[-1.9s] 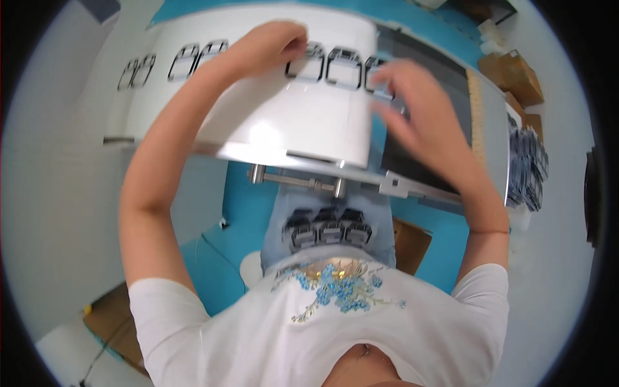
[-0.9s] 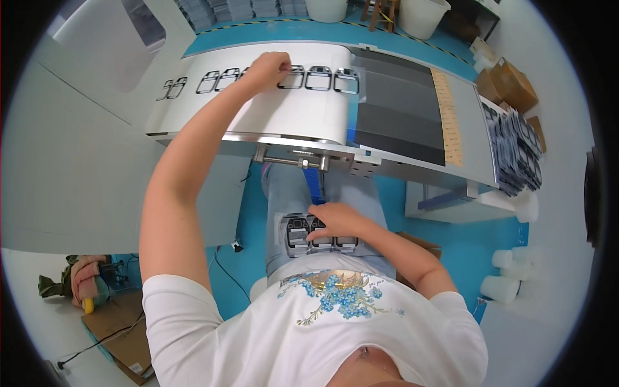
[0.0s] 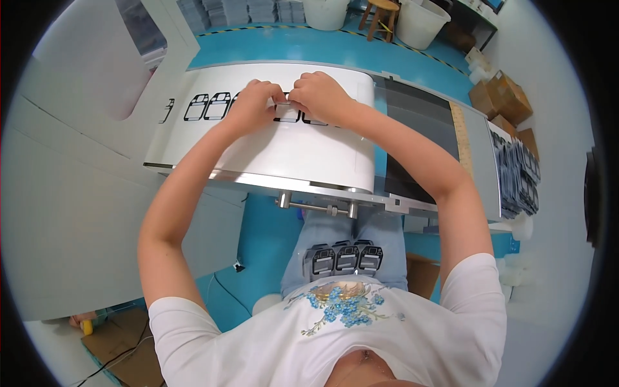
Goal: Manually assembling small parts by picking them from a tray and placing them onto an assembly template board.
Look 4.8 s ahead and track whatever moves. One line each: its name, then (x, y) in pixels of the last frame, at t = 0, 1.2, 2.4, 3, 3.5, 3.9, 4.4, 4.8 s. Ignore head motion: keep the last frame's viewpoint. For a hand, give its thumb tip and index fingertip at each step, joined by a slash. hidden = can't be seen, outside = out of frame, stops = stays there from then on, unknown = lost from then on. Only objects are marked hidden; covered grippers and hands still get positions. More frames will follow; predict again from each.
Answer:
black plastic bezel: hidden (254, 106) (253, 156) stops
black plastic bezel: (286, 108) (259, 133) stops
black plastic bezel: (315, 113) (186, 113) stops
clear plastic film strip: (289, 113) (305, 134) hidden hidden hidden hidden hidden hidden
left hand: (270, 108)/(279, 103) (257, 90)/(283, 92) (320, 262)/(331, 250) (322, 261)/(337, 254) (326, 263)/(335, 257) (329, 260)/(337, 253) (344, 251)/(343, 251) (349, 251)/(345, 251)
right hand: (299, 106)/(298, 103) (330, 121)/(321, 124) (424, 268)/(429, 261) (363, 260)/(357, 251) stops

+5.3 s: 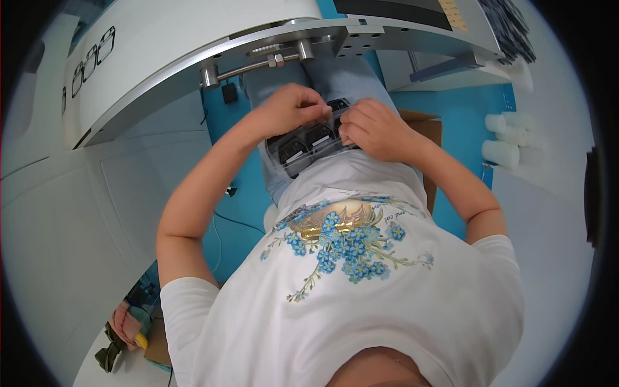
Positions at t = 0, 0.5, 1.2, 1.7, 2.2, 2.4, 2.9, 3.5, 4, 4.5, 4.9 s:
black plastic bezel: hidden hidden hidden hidden (301, 144) (298, 142) (290, 141) (280, 132) (288, 132) (233, 115) (79, 68)
black plastic bezel: hidden hidden hidden (322, 163) (332, 135) (329, 135) (320, 135) (312, 121) (317, 123) (282, 99) (103, 46)
black plastic bezel: hidden hidden hidden (356, 175) (362, 128) (360, 130) (349, 127) (346, 115) (346, 117) (335, 88) (135, 24)
clear plastic film strip: hidden hidden hidden (335, 175) (334, 143) (330, 142) (322, 142) (314, 130) (318, 131) (286, 109) (106, 52)
left hand: (327, 116)/(325, 118) (327, 127)/(327, 126) (318, 133)/(324, 128) (319, 133)/(320, 114) (304, 144)/(292, 132) (297, 138)/(288, 129) (288, 134)/(288, 130) (264, 127)/(260, 118) (270, 147)/(274, 140) (213, 121)/(212, 117) (74, 67)/(72, 68)
right hand: (350, 142)/(349, 133) (344, 128)/(340, 117) (342, 129)/(339, 121) (377, 157)/(375, 162) (350, 122)/(351, 106) (351, 126)/(351, 111) (345, 128)/(342, 110) (353, 104)/(360, 97) (363, 119)/(368, 116) (367, 78)/(376, 71) (138, 5)/outside

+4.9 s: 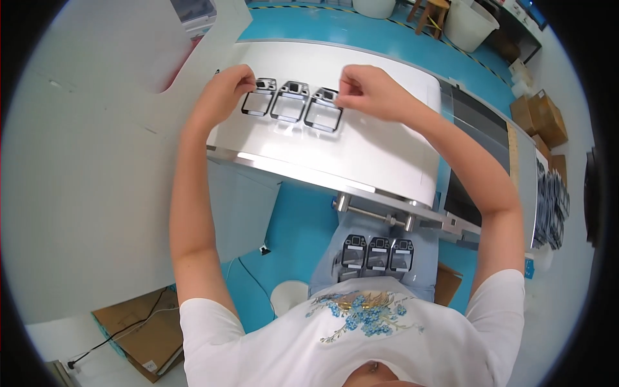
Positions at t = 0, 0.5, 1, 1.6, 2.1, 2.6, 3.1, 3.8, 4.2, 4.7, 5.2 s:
black plastic bezel: (324, 110) (313, 103) (313, 104) (316, 102) (316, 102) (313, 100) (313, 99) (312, 102) (311, 104) (309, 104) (316, 115)
clear plastic film strip: (288, 109) (282, 104) (284, 106) (288, 104) (286, 102) (284, 101) (283, 101) (273, 104) (280, 109) (274, 115) (307, 125)
left hand: (249, 86)/(247, 84) (247, 80)/(242, 83) (246, 87)/(247, 89) (256, 81)/(256, 76) (241, 89)/(253, 74) (248, 91)/(248, 90) (244, 95)/(246, 94) (242, 88)/(256, 79) (261, 84)/(255, 73) (249, 85)/(274, 84) (253, 79)/(273, 81)
right hand: (338, 99)/(350, 96) (323, 95)/(333, 90) (283, 84)/(280, 68) (291, 92)/(284, 96) (278, 83)/(270, 84) (289, 85)/(291, 79) (285, 84)/(288, 80) (279, 97)/(277, 97) (301, 99)/(286, 99) (304, 99)/(293, 101) (329, 113)/(326, 114)

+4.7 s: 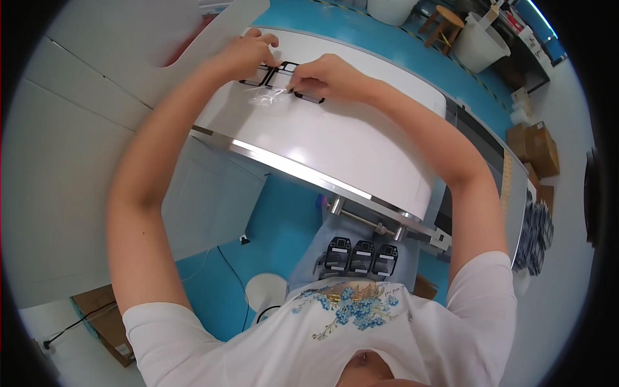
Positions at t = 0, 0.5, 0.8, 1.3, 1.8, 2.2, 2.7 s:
black plastic bezel: (310, 90) (316, 102) (324, 99) (316, 94) stops
clear plastic film strip: (272, 96) (305, 111) (306, 68) (276, 57) (285, 55) (287, 56) (314, 97)
left hand: (250, 62)/(276, 66) (257, 57)/(277, 62) (307, 50)/(317, 42) (286, 66)/(278, 68) (299, 86)/(275, 66) (296, 88)/(276, 66) (304, 50)/(304, 53)
right hand: (306, 85)/(294, 85) (329, 103)/(326, 103) (326, 59)/(320, 55) (321, 79)/(330, 81) (318, 71)/(327, 71) (316, 72)/(327, 70) (334, 84)/(319, 77)

